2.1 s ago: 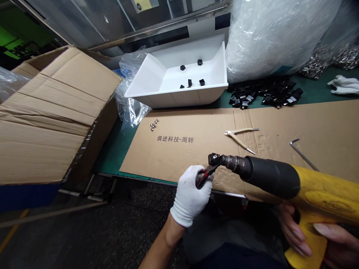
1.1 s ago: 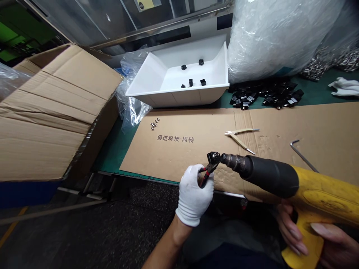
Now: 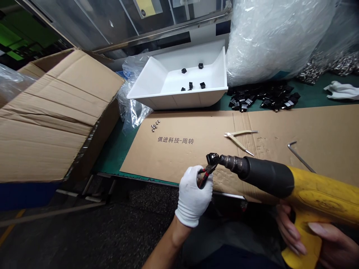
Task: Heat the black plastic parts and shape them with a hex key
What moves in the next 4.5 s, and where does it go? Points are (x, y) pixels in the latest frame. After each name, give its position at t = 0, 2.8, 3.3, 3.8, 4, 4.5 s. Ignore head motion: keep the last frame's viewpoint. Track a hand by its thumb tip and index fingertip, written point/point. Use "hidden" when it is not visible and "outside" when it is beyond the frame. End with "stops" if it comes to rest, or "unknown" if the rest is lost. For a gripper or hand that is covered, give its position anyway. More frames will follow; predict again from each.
yellow and black heat gun: (301, 191) outside hidden hidden hidden hidden
red and black pliers: (206, 174) (201, 174) (201, 197) stops
small black plastic part: (213, 158) (207, 159) (208, 182) (210, 186) stops
long metal hex key: (305, 163) (305, 163) (285, 164) (263, 165) (226, 181) (218, 182)
left hand: (208, 175)/(206, 175) (208, 175)/(207, 176) (204, 197)/(204, 205) (205, 198)/(203, 208) stops
right hand: (310, 221)/(287, 214) (288, 161)/(292, 157) unknown

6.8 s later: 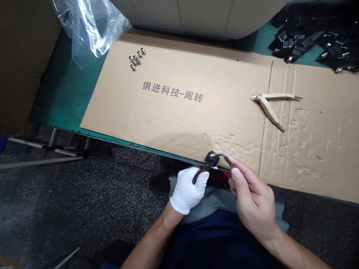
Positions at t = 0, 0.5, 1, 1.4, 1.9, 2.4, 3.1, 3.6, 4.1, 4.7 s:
long metal hex key: (232, 167) (231, 167) (230, 168) (229, 167) (228, 168) (226, 168) (237, 165) (239, 161) (240, 158) (247, 150)
left hand: (206, 172)/(201, 183) (207, 172)/(205, 181) (207, 171)/(207, 181) (207, 171)/(207, 183) (207, 171)/(208, 184) (210, 172)/(212, 184) (205, 171)/(201, 182) (204, 170)/(197, 181) stops
right hand: (231, 176)/(228, 159) (231, 176)/(229, 159) (229, 176)/(228, 160) (228, 176)/(226, 161) (225, 176)/(225, 161) (224, 177)/(224, 161) (238, 172)/(230, 157) (240, 165)/(227, 153) (241, 160)/(227, 151) (251, 153)/(237, 150)

